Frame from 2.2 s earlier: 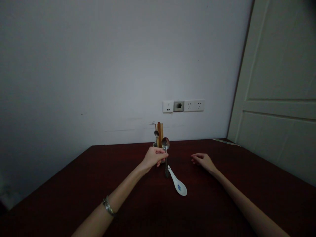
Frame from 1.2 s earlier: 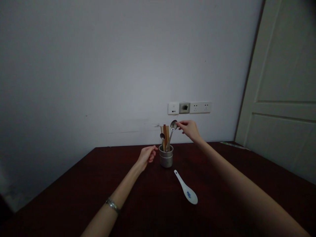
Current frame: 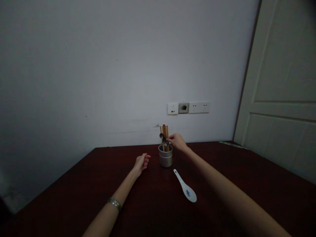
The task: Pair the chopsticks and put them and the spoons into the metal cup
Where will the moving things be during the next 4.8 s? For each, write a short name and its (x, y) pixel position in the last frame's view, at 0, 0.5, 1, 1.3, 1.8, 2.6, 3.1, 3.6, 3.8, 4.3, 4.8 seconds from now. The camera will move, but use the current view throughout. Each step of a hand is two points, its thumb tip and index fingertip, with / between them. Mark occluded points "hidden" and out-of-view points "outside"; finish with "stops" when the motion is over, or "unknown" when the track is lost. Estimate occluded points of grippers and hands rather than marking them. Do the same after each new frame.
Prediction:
white ceramic spoon: (186, 188) (186, 188) (186, 188) (186, 188) (186, 187) (177, 174) (170, 168) (169, 165) (170, 161) (176, 157) (175, 139)
left hand: (147, 154)/(150, 157) (151, 156)/(152, 160) (166, 171)/(164, 177) (177, 171)/(175, 177) (177, 168)/(174, 176) (175, 153)/(175, 159) (169, 149)/(169, 154) (164, 147)/(164, 153) (162, 147)/(162, 151) (173, 169)/(171, 174) (167, 162)/(167, 169)
right hand: (167, 139)/(168, 142) (180, 144)/(178, 145) (193, 161)/(192, 163) (192, 162)/(190, 165) (191, 163)/(190, 166) (190, 165)/(188, 167) (174, 190)/(171, 188) (172, 178)/(173, 184) (176, 171)/(176, 176) (183, 147)/(179, 148) (178, 130)/(176, 132)

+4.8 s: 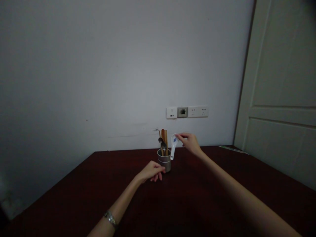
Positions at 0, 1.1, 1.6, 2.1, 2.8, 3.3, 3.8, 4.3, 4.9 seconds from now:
white ceramic spoon: (174, 144) (167, 152) stops
left hand: (166, 167)/(165, 175) (159, 168)/(158, 176) (158, 169)/(158, 176) (158, 169)/(158, 176) (158, 169)/(158, 176) (152, 136)/(151, 139) (164, 134)/(162, 137) stops
right hand: (177, 135)/(175, 137) (168, 146)/(167, 148) (168, 149)/(168, 151) (168, 150)/(168, 151) (176, 156)/(175, 149) (166, 170)/(171, 156) (166, 169)/(168, 158) stops

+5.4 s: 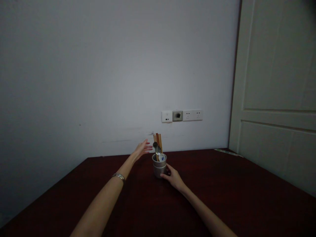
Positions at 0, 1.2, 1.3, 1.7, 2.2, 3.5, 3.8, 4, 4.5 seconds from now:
large metal spoon: (158, 153) (158, 153) (158, 153) (158, 153) (159, 154) (109, 160) (83, 167) (77, 172) (75, 174)
white ceramic spoon: (162, 158) (162, 158) (162, 158) (162, 158) (162, 158) (112, 163) (88, 171) (82, 176) (80, 178)
metal cup: (159, 167) (159, 167) (159, 167) (159, 167) (160, 167) (109, 174) (86, 184) (80, 189) (80, 190)
long thin metal spoon: (156, 150) (156, 150) (156, 150) (156, 150) (156, 151) (104, 156) (78, 165) (72, 171) (70, 174)
bunch of wooden chopsticks: (159, 145) (159, 145) (159, 145) (159, 145) (159, 145) (109, 151) (83, 158) (76, 162) (74, 164)
left hand: (148, 140)/(151, 144) (142, 164)/(144, 166) (142, 164)/(144, 166) (144, 164)/(145, 165) (164, 169)/(157, 156) (113, 171)/(107, 164) (92, 178)/(84, 172) (86, 182)/(78, 177) (86, 184)/(77, 177)
right hand: (162, 175)/(163, 163) (185, 171)/(184, 167) stops

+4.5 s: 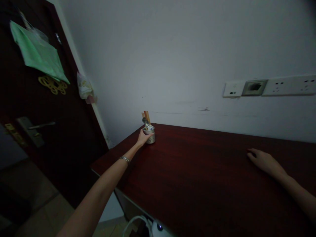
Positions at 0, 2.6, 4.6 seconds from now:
long thin metal spoon: (145, 124) (145, 124) (142, 111)
right hand: (248, 153)/(248, 150) (154, 117)/(155, 111) unknown

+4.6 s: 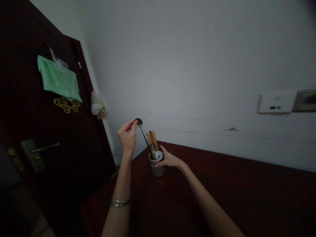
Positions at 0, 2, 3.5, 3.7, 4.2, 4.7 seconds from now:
white ceramic spoon: (159, 157) (159, 157) (159, 156) (158, 151) (139, 142) (133, 183)
long thin metal spoon: (146, 139) (178, 160) stops
left hand: (137, 123)/(137, 120) (158, 150)/(160, 150) (157, 152)/(158, 153) (156, 144)/(156, 146) (137, 133)/(138, 133) (135, 173)/(134, 176)

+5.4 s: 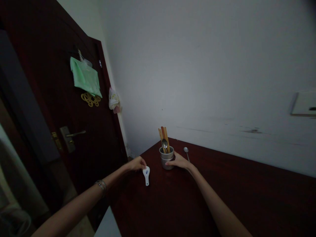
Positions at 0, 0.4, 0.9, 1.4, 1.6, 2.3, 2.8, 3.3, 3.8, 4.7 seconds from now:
large metal spoon: (165, 147) (165, 147) (166, 147) (165, 144) (164, 137) (186, 139) (206, 155) (209, 158) stops
left hand: (147, 168)/(146, 169) (147, 160)/(145, 164) (164, 142)/(164, 145) (163, 135)/(163, 138) (161, 127)/(160, 130) (180, 121)/(179, 124) (160, 130)/(158, 130) (167, 140)/(167, 140) (164, 136)/(164, 137) (164, 130)/(166, 132)
right hand: (167, 165)/(166, 151) (167, 165)/(166, 152) (167, 165)/(166, 150) (168, 165)/(166, 150) (169, 165)/(167, 148) (185, 138)/(184, 137) (205, 156)/(204, 157) (206, 159)/(207, 159) (207, 156)/(209, 157) (159, 143)/(160, 145)

